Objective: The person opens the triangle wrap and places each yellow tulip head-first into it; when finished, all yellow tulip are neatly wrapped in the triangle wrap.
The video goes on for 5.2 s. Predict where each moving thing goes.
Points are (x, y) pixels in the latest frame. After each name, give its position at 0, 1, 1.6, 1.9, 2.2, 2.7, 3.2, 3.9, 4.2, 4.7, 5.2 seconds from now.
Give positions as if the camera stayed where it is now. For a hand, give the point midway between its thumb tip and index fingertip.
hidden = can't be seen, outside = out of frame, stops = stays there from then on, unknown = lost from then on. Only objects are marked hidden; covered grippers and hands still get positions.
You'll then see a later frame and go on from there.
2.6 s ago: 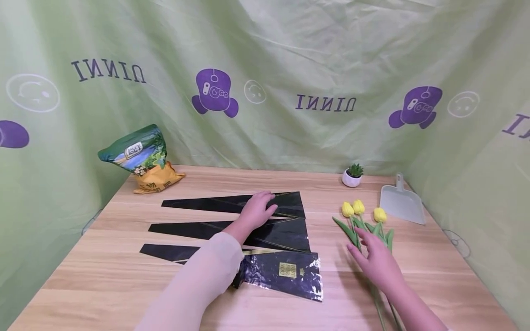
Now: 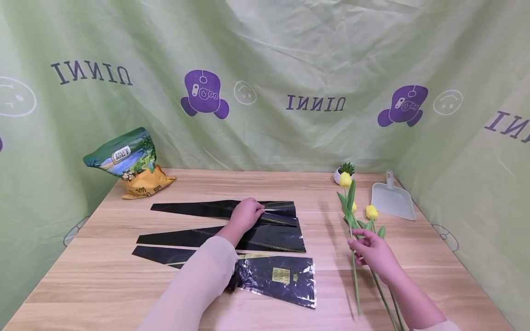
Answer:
yellow tulip: (350, 225) (368, 193) (370, 195) (362, 195) (349, 200) (330, 205) (316, 207) stops
right hand: (352, 239) (353, 196) (351, 195) (345, 195) (336, 199) (316, 205) (303, 208) (300, 208) (305, 205) (325, 202) (336, 199)

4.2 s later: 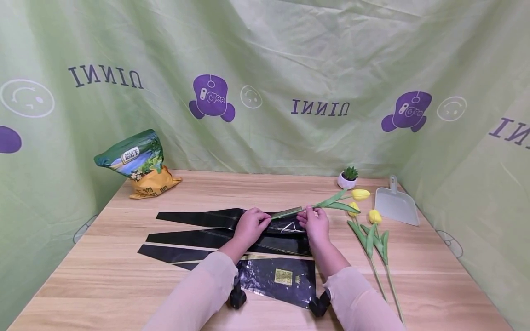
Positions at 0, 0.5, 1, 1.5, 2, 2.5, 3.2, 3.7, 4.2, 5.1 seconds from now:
yellow tulip: (316, 207) (317, 206) (317, 206) (317, 206) (313, 209) (302, 213) (289, 214) stops
right hand: (309, 208) (329, 205) (340, 202) (340, 200) (336, 204) (321, 209) (306, 210) (309, 209) (320, 208) (324, 211)

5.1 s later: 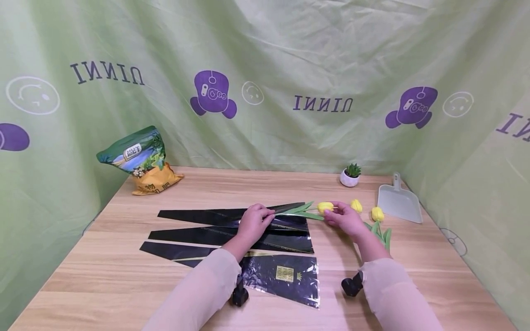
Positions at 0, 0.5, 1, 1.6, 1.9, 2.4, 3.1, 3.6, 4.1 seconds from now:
yellow tulip: (287, 212) (276, 214) (272, 214) (265, 214) (262, 215) (260, 215) (258, 212) (255, 207) (254, 207)
left hand: (275, 215) (274, 214) (274, 213) (274, 213) (274, 213) (275, 212) (275, 209) (273, 207) (273, 204)
right hand: (326, 209) (310, 212) (305, 215) (299, 215) (297, 215) (295, 215) (318, 215) (343, 221) (371, 242)

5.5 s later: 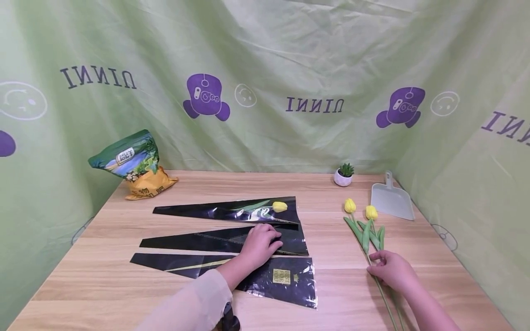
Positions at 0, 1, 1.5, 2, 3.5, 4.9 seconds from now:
yellow tulip: (364, 249) (361, 226) (362, 214) (345, 217) (317, 225) (314, 230)
right hand: (372, 266) (362, 233) (357, 218) (336, 222) (312, 231) (344, 221)

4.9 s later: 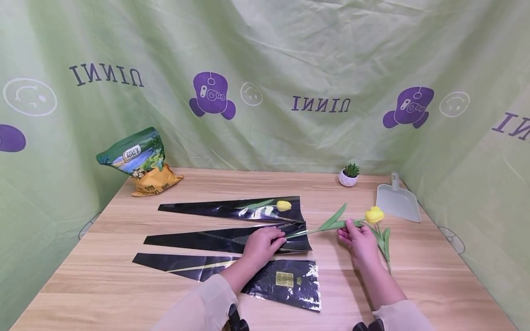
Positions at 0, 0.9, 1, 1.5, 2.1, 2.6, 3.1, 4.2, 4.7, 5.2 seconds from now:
yellow tulip: (319, 230) (292, 236) (291, 236) (290, 236) (290, 236) (290, 237) (291, 236) (276, 239) (272, 239) (267, 239)
right hand: (349, 221) (319, 232) (318, 232) (320, 230) (326, 230) (333, 231) (341, 230) (319, 238) (317, 239) (312, 239)

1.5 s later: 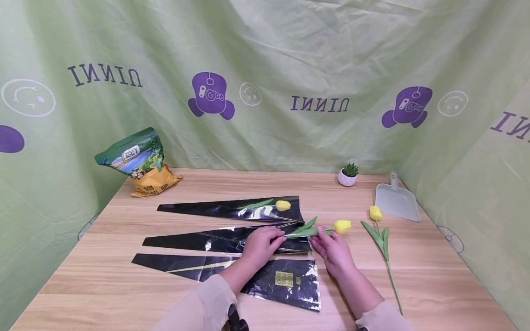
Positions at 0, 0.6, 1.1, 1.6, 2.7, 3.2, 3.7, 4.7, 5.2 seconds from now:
yellow tulip: (289, 235) (289, 236) (290, 236) (290, 236) (275, 238) (271, 239) (266, 239) (255, 239) (253, 235)
right hand: (319, 230) (325, 230) (333, 231) (341, 229) (318, 238) (316, 238) (311, 239) (299, 238) (322, 233)

